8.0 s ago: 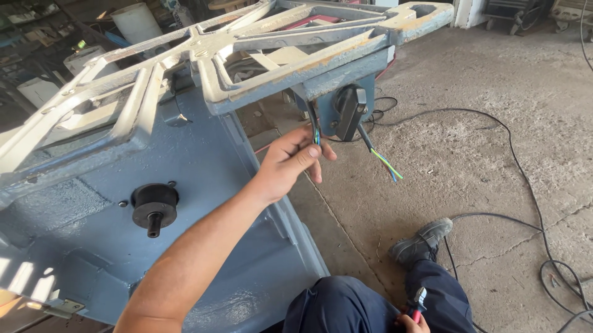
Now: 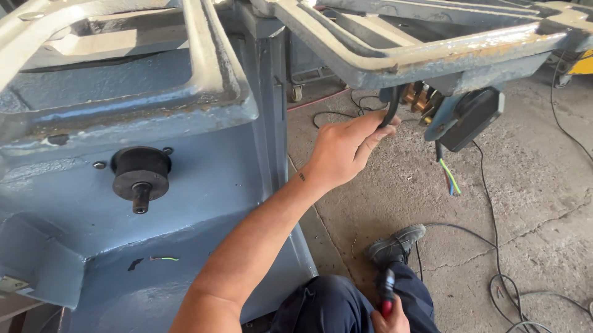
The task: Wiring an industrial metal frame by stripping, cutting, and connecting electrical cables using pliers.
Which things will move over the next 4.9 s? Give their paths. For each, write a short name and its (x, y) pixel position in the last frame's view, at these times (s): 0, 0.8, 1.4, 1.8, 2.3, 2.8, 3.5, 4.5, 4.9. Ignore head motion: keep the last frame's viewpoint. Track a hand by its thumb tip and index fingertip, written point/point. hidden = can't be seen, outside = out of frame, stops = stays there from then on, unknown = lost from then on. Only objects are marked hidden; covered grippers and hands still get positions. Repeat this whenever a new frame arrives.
red-handled cutting pliers: (387, 298) (394, 155) stops
left hand: (386, 132)/(396, 121) (388, 138)/(398, 121) (389, 136)/(406, 111) (388, 143)/(402, 113) (390, 139)/(391, 134) (387, 137)/(392, 130) stops
right hand: (373, 308)/(379, 292) (386, 184)/(417, 133) (389, 176)/(411, 145) (396, 183)/(416, 145) (395, 185)/(416, 151) (388, 176)/(408, 145) (389, 180)/(412, 147) (388, 177)/(413, 141) (390, 178)/(412, 150)

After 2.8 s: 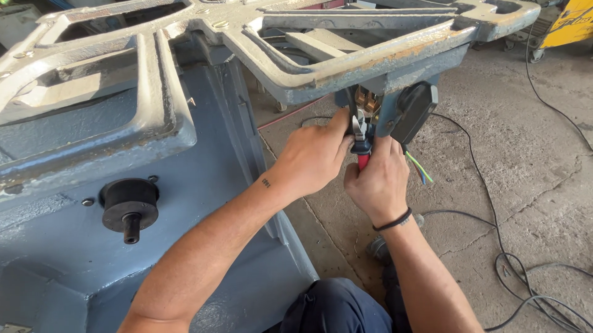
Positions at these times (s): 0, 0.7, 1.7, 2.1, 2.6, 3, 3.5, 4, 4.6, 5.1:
left hand: (347, 134)/(351, 126) (348, 137)/(352, 125) (345, 131)/(351, 124) (345, 131)/(351, 124) (343, 133)/(349, 125) (339, 136)/(346, 127) (341, 134)/(349, 126) (341, 136)/(347, 126) (339, 136)/(344, 128) (334, 139)/(339, 128)
right hand: (362, 170)/(375, 137) (364, 174)/(380, 139) (362, 171)/(379, 134) (364, 171)/(380, 142) (356, 169)/(376, 121) (358, 171)/(374, 134) (361, 173)/(380, 133) (356, 169)/(368, 135) (355, 168)/(367, 132) (344, 165)/(354, 131)

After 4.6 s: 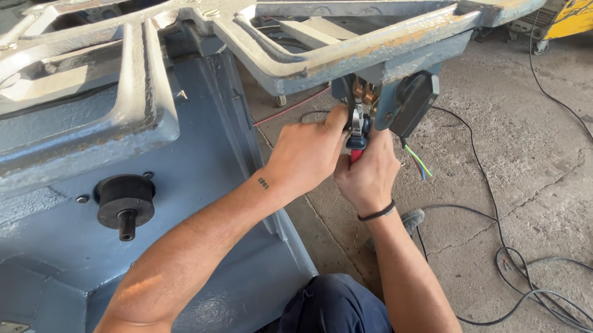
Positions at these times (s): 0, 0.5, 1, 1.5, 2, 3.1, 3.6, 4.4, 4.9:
red-handled cutting pliers: (357, 142) (352, 142) (357, 143) (355, 196) (408, 296) hidden hidden hidden hidden
black three-core cable: (349, 98) (351, 99) (350, 101) (346, 108) (348, 104) (353, 100) (349, 107) (350, 113) (353, 112)
left hand: (339, 128)/(344, 121) (334, 132)/(339, 120) (333, 135)/(338, 125) (338, 144)/(356, 138) (347, 136)/(328, 147) (337, 116)/(333, 117) (333, 139)/(332, 131) (329, 148)/(337, 145) (339, 143)/(331, 141)
right hand: (355, 162)/(368, 124) (344, 159)/(355, 123) (339, 152)/(347, 134) (345, 223)/(338, 197) (391, 294)/(397, 288) (361, 174)/(358, 157) (348, 130)/(350, 123) (344, 141)/(346, 119) (361, 129)/(352, 122)

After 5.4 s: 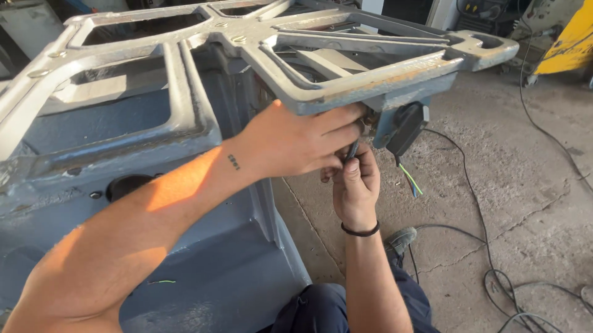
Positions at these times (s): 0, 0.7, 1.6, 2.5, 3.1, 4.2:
black three-core cable: (353, 148) (360, 154) (361, 144) (362, 139) (366, 142) (364, 134)
left hand: (340, 156)/(361, 131) (357, 111)/(368, 107) (357, 144)/(366, 135) (360, 139)/(356, 135) (361, 147)/(356, 133) (337, 128)/(346, 129)
right hand: (357, 161)/(346, 150) (368, 164)/(349, 169) (358, 163)/(357, 151) (354, 159)/(363, 148) (369, 162)/(371, 151) (361, 141)/(365, 133)

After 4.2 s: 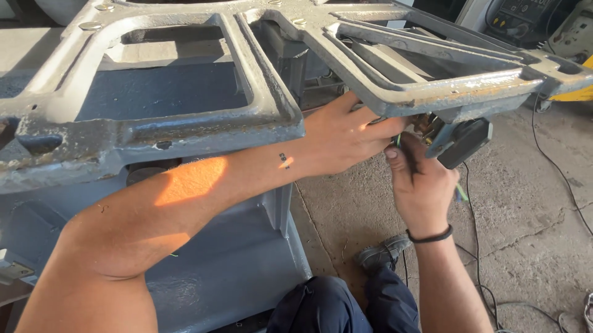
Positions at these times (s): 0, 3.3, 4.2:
red-handled cutting pliers: hidden (359, 264) (374, 161)
left hand: (375, 127)/(384, 129) (372, 107)/(386, 103) (371, 115)/(376, 111)
right hand: (394, 144)/(398, 135) (345, 278)/(336, 257) (349, 188)/(365, 141)

